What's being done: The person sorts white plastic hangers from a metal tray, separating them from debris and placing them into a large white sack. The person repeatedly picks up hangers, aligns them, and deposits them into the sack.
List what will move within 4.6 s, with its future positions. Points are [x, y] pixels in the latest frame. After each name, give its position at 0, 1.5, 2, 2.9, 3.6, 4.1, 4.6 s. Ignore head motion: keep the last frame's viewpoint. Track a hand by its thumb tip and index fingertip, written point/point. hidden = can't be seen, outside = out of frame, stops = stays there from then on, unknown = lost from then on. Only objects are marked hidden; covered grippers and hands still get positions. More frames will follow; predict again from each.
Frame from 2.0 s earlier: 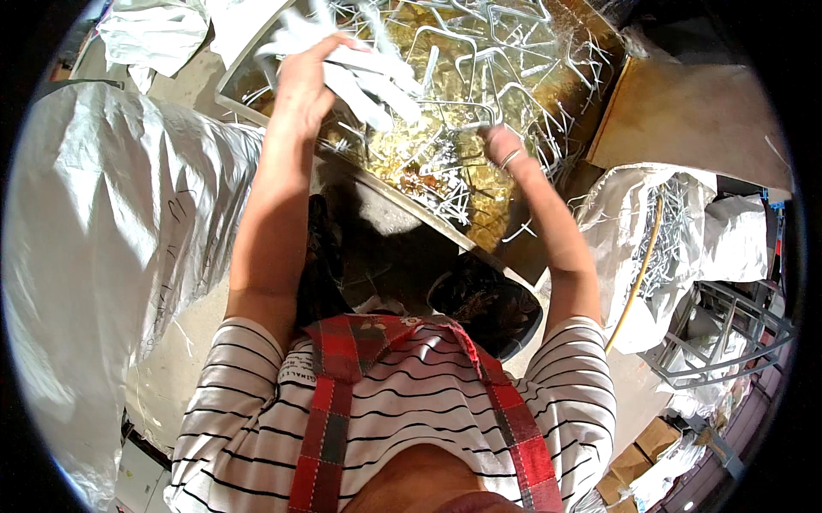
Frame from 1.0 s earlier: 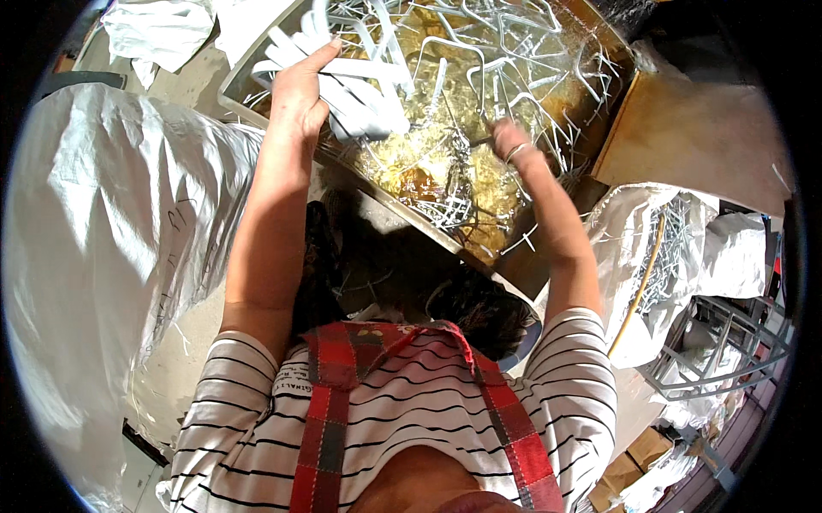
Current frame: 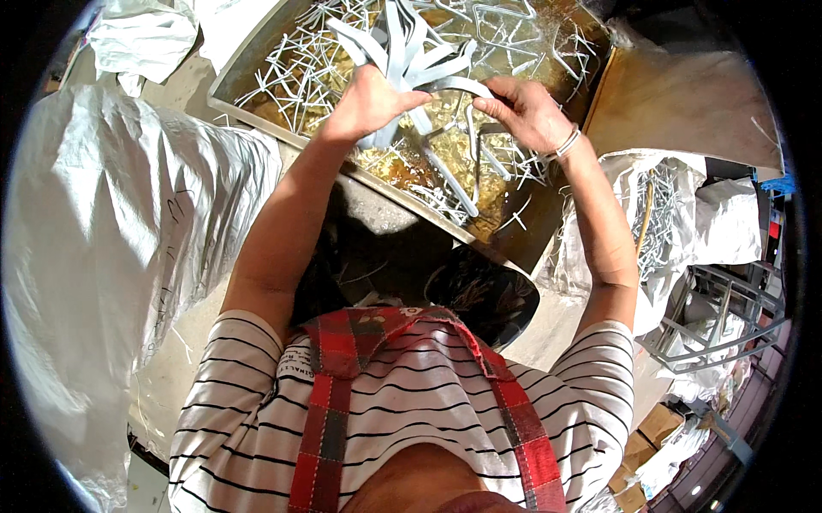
bundle of white plastic hangers: [401, 62] [334, 57] [406, 58] [374, 70] [368, 74] [354, 65] [318, 66]
white plastic hanger: hidden [488, 109] [489, 91] [437, 57] hidden hidden hidden
left hand: [426, 94]/[422, 70] [312, 32]/[324, 31] [433, 96]/[433, 70] [352, 30]/[363, 41] [337, 38]/[347, 41] [339, 31]/[343, 29] [323, 39]/[321, 35]
right hand: [478, 103]/[483, 97] [477, 99]/[482, 115] [460, 124]/[467, 114] [445, 152]/[438, 145] [379, 135]/[400, 119] [417, 188]/[420, 174] [510, 131]/[504, 124]

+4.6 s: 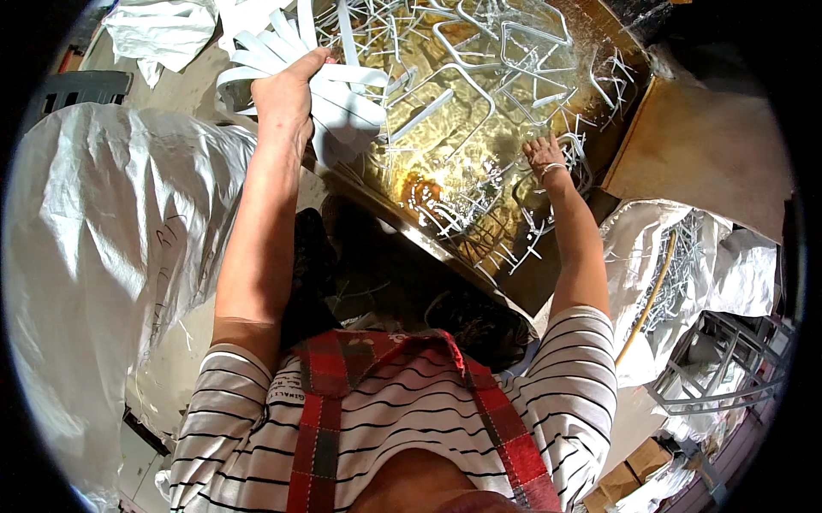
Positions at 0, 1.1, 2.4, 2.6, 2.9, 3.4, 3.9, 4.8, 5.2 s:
bundle of white plastic hangers: [319, 85] [416, 100] [368, 82] [397, 54] [465, 85] [464, 100] [421, 141] [432, 132] [650, 277]
left hand: [324, 54]/[324, 49] [409, 64]/[419, 70] [376, 53]/[377, 50] [422, 91]/[414, 73] [460, 159]/[464, 113] [442, 134]/[453, 110] [400, 68]/[438, 84] [378, 94]/[417, 102] [436, 451]/[95, 305]
right hand: [533, 156]/[528, 147] [504, 134]/[526, 137] [452, 205]/[463, 183] [540, 89]/[517, 96] [512, 85]/[496, 79] [548, 123]/[532, 107] [453, 244]/[450, 217] [483, 148]/[491, 131] [628, 240]/[660, 209]

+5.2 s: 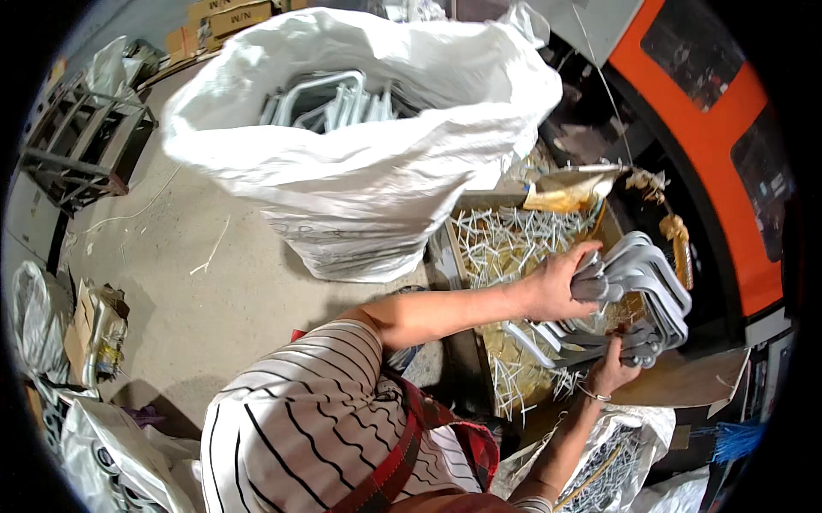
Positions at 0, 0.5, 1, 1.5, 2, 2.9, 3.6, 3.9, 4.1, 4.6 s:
bundle of white plastic hangers: [627, 301] outside [408, 89] [399, 85] hidden hidden hidden hidden hidden hidden
bundle of white plastic hangers: hidden hidden hidden hidden hidden [520, 307] [541, 269] [545, 268] [542, 266] [543, 223]
large white woven sack: [366, 147] [366, 147] [383, 141] [388, 151] [369, 168] stops
right hand: [617, 334]/[629, 325] [594, 40]/[606, 53] [525, 25]/[516, 33] [528, 15]/[520, 29] [603, 161]/[601, 172] [509, 333]/[509, 334] [520, 332]/[544, 336] [524, 320]/[523, 327] [531, 323]/[523, 324] [585, 279]/[588, 284]

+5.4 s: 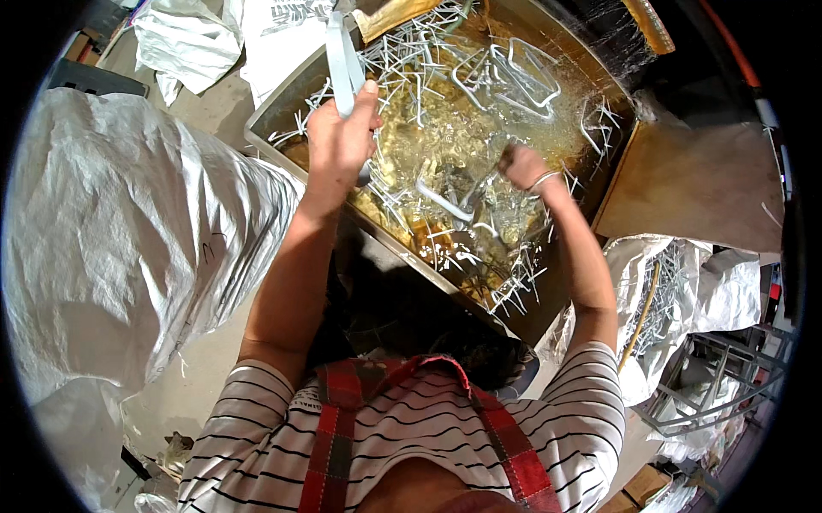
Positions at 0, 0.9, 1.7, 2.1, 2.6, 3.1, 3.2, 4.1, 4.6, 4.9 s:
bundle of white plastic hangers: [347, 74] [356, 73] [485, 142] [411, 125] [424, 142] [429, 160] [429, 162] [474, 191] [474, 184] [461, 181]
white plastic hanger: hidden [464, 123] [521, 183] hidden hidden hidden hidden hidden hidden hidden
white plastic hangers: hidden hidden hidden [527, 187] [475, 229] [518, 205] [516, 208] [565, 198] [521, 198] [492, 195]
left hand: [371, 84]/[376, 115] [377, 90]/[380, 127] [509, 168]/[508, 145] [442, 107]/[437, 130] [454, 117]/[446, 137] [455, 128]/[452, 147] [457, 132]/[452, 149] [502, 193]/[506, 193] [514, 185]/[516, 190] [486, 170]/[471, 172]
right hand: [502, 159]/[508, 156] [452, 107]/[459, 108] [542, 170]/[543, 144] [530, 195]/[534, 190] [501, 233]/[503, 231] [512, 211]/[515, 212] [508, 227]/[508, 216] [550, 184]/[579, 189] [529, 156]/[521, 172] [537, 159]/[499, 171]

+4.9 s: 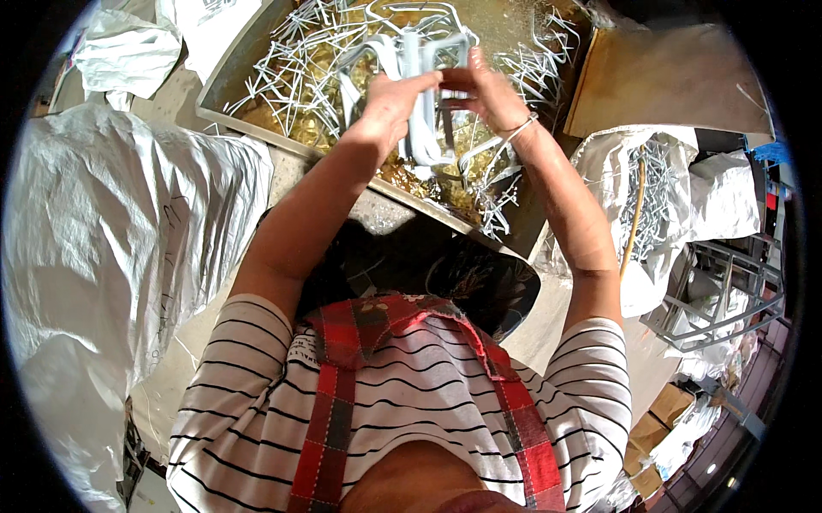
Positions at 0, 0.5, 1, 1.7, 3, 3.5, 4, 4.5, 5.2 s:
bundle of white plastic hangers: [408, 92] [392, 93] [398, 96] [408, 96] [419, 98] [414, 93] [383, 71] [328, 62] [387, 68]
left hand: [430, 76]/[417, 84] [403, 54]/[406, 57] [408, 80]/[411, 84] [401, 52]/[410, 62] [443, 72]/[448, 81] [453, 104]/[457, 81] [390, 49]/[398, 45] [351, 35]/[351, 34] [388, 31]/[394, 47]
right hand: [478, 53]/[447, 79] [450, 143]/[456, 154] [431, 144]/[426, 109] [436, 171]/[438, 96] [500, 79]/[494, 60] [483, 93]/[461, 33] [486, 64]/[495, 37] [481, 127]/[485, 127] [444, 118]/[437, 41]

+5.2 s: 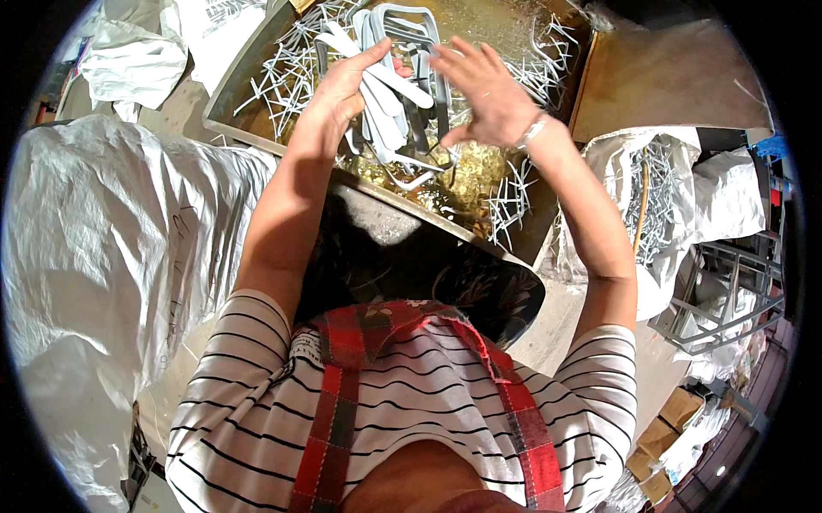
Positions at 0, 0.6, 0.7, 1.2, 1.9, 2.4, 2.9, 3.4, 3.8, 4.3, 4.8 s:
bundle of white plastic hangers: [388, 80] [352, 68] [340, 64] [362, 64] [327, 61] [299, 61] [317, 62] [380, 79] [395, 81] [356, 55] [370, 67]
white plastic hangers: hidden hidden hidden hidden [420, 165] [414, 169] [418, 178] [469, 88] [421, 61] hidden hidden
white plastic hanger: hidden hidden hidden hidden hidden hidden hidden hidden hidden [492, 96] [414, 33]
left hand: [387, 43]/[394, 58] [324, 28]/[342, 34] [324, 27]/[336, 31] [372, 30]/[365, 25] [279, 22]/[293, 25] [285, 26]/[294, 18] [313, 25]/[310, 21] [409, 62]/[411, 64] [398, 55]/[407, 54] [395, 55]/[387, 47] [359, 35]/[367, 37]
right hand: [444, 127]/[435, 52] [380, 138]/[403, 115] [392, 129]/[412, 132] [420, 156]/[426, 155] [410, 137]/[423, 136] [472, 148]/[485, 127] [400, 180]/[410, 169] [467, 95]/[463, 79] [420, 132]/[443, 82] [525, 100]/[529, 99] [436, 117]/[415, 79]

